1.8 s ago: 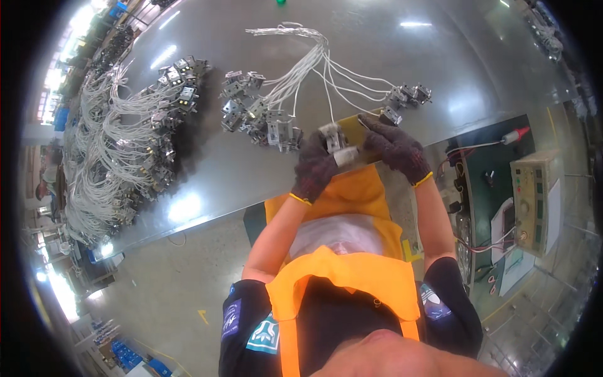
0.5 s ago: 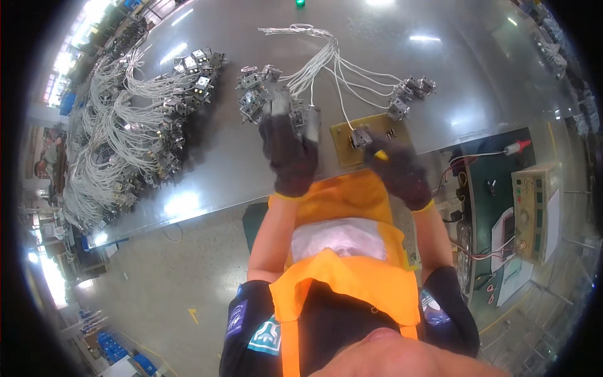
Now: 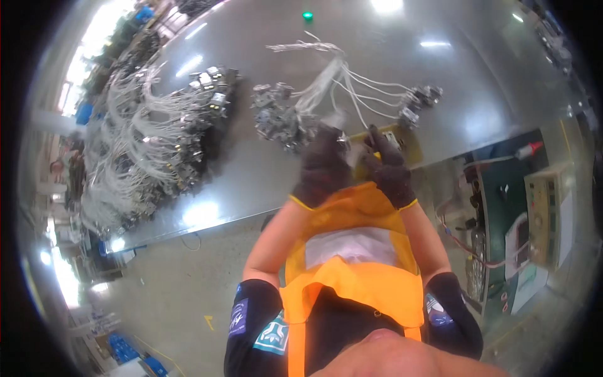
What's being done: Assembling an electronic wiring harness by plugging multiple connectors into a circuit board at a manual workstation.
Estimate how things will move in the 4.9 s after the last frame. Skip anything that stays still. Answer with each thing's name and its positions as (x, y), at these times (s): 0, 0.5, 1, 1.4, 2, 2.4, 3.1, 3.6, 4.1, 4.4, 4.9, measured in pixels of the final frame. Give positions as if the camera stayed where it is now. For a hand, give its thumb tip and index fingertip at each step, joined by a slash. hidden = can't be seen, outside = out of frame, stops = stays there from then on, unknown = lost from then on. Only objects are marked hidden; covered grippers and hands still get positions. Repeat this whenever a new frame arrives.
bundle of white wires with metal connectors: (341, 100) (333, 102) (339, 101) (354, 108) stops
small yellow-handled screwdriver: (376, 153) (386, 145) (404, 123) (394, 143) (394, 157) (393, 170) (367, 150) (368, 168) (411, 146) (402, 149) (402, 156)
left hand: (352, 147)/(348, 125) (375, 135)/(360, 108) (360, 151)/(350, 129) (382, 159)/(369, 132) (384, 153)/(380, 137) (345, 143)/(342, 110) (358, 162)/(356, 132) (330, 131)/(305, 113) (373, 166)/(369, 138) (378, 155)/(365, 129) (386, 159)/(378, 131)
right hand: (369, 156)/(373, 133) (376, 137)/(374, 120) (392, 126)/(391, 116) (398, 152)/(391, 141) (393, 164)/(388, 154) (378, 173)/(374, 155) (354, 161)/(347, 146) (358, 169)/(355, 154) (410, 150)/(406, 137) (404, 156)/(400, 140) (389, 161)/(390, 155)

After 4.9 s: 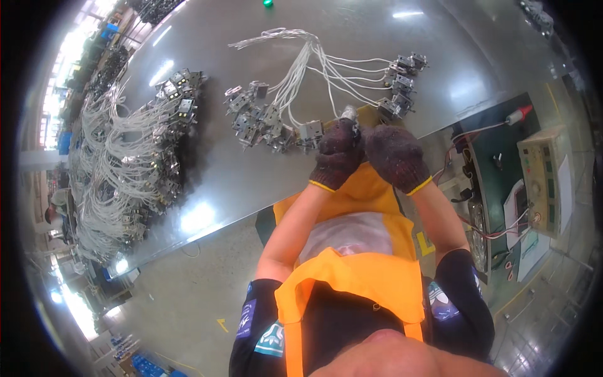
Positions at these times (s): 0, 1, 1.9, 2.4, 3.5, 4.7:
bundle of white wires with metal connectors: (322, 90) (321, 85) (323, 85) (313, 85) (317, 89) (305, 85)
small yellow-handled screwdriver: (381, 134) (384, 150) (372, 134) (367, 127) hidden (336, 136)
left hand: (365, 140)/(351, 112) (348, 134)/(336, 112) (338, 115)/(335, 92) (347, 145)/(336, 112) (364, 141)/(347, 116) (294, 157)/(298, 134)
right hand: (368, 142)/(368, 136) (367, 157)/(366, 138) (316, 169)/(310, 143) (357, 132)/(355, 116) (370, 153)/(365, 140) (324, 142)/(326, 116)

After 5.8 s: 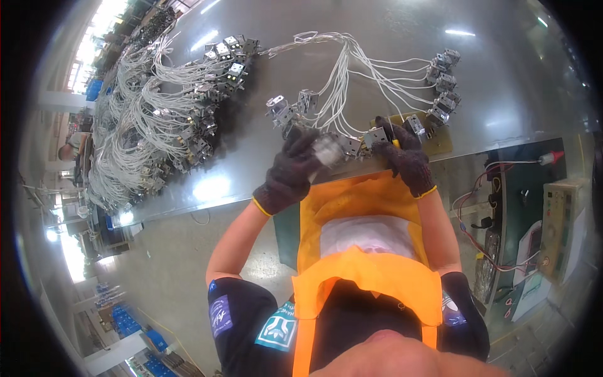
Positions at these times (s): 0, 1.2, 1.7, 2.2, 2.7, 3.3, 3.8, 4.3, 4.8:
bundle of white wires with metal connectors: (360, 90) (356, 84) (369, 78) (368, 76) (371, 75) (368, 73) (372, 68) (366, 69) (362, 75)
small yellow-handled screwdriver: (395, 140) (374, 145) (438, 120) (411, 124) (411, 143) (409, 171) (387, 114) (387, 117) (408, 114)
left hand: (317, 165)/(336, 149) (342, 116)/(342, 96) (392, 144)/(385, 121) (398, 136)/(381, 110) (408, 140)/(406, 125) (353, 139)/(363, 99) (319, 96)/(340, 74) (336, 109)/(327, 65) (387, 119)/(371, 93)
right hand: (378, 146)/(378, 124) (363, 159)/(355, 141) (422, 126)/(428, 112) (415, 131)/(408, 126) (421, 160)/(417, 146) (394, 175)/(389, 154) (374, 113)/(376, 98) (376, 114)/(375, 97) (393, 116)/(392, 98)

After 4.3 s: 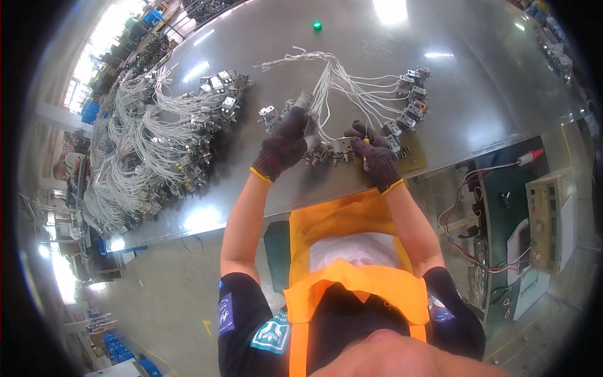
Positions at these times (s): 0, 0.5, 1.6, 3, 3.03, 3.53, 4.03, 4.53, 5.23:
bundle of white wires with metal connectors: (344, 99) (341, 105) (350, 108) (355, 102) (353, 103) (355, 104) (358, 106) (356, 106) (355, 99)
small yellow-handled screwdriver: (366, 141) (384, 137) (388, 158) (385, 156) (385, 156) (413, 142) (391, 155) (379, 160) (364, 165)
left hand: (318, 137)/(309, 98) (364, 143)/(350, 121) (383, 157)/(376, 133) (359, 130)/(349, 108) (363, 132)/(352, 113) (369, 153)/(360, 136) (383, 161)/(370, 136) (387, 161)/(382, 144) (332, 156)/(340, 137)
right hand: (354, 139)/(354, 124) (371, 140)/(369, 124) (392, 168)/(386, 153) (375, 158)/(380, 138) (374, 158)/(378, 140) (403, 145)/(400, 131) (396, 163)/(390, 151) (393, 168)/(391, 161) (359, 167)/(366, 137)

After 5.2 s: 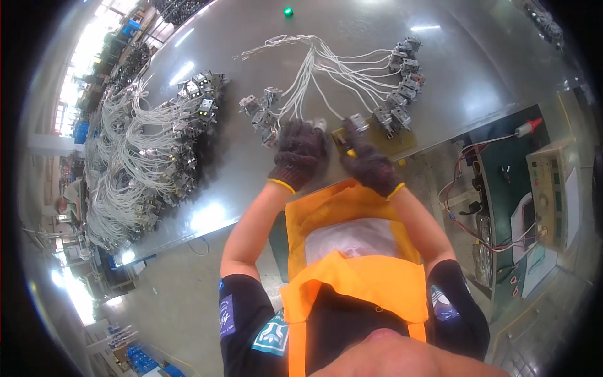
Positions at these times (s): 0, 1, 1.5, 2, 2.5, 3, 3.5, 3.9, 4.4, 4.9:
bundle of white wires with metal connectors: (332, 83) (333, 90) (333, 90) (333, 91) (330, 86) (333, 84) (341, 84) stops
small yellow-handled screwdriver: (350, 151) (386, 130) (372, 135) (359, 141) (346, 147) (362, 127) (376, 120) (366, 133) (353, 151) (339, 169)
left hand: (315, 145)/(322, 124) (358, 140)/(344, 120) (375, 144)/(363, 117) (376, 145)/(366, 119) (332, 157)/(330, 134) (342, 146)/(330, 125) (373, 141)/(353, 124) (377, 142)/(365, 120) (377, 141)/(365, 121) (305, 109)/(288, 88)
right hand: (345, 153)/(349, 121) (385, 141)/(378, 127) (375, 148)/(375, 140) (378, 149)/(379, 143) (341, 145)/(341, 123) (350, 127)/(351, 114) (379, 127)/(373, 114) (376, 147)/(378, 139) (380, 148)/(382, 149) (338, 181)/(334, 156)

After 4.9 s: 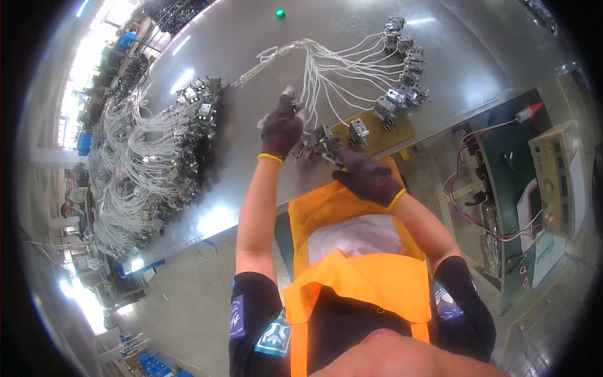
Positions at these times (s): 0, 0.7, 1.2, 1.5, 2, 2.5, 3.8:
small yellow-handled screwdriver: (337, 165) (380, 125) (376, 129) (372, 134) (367, 144) (362, 153) (370, 129)
left hand: (299, 108)/(282, 89) (352, 140)/(339, 119) (371, 137)/(353, 116) (371, 136)/(363, 118) (369, 136)/(363, 119) (329, 159)/(321, 121) (361, 140)/(344, 117)
right hand: (337, 177)/(331, 152) (375, 133)/(368, 114) (377, 138)/(373, 123) (373, 139)/(376, 138) (376, 141)/(377, 140) (361, 164)/(356, 156) (374, 138)/(369, 125)

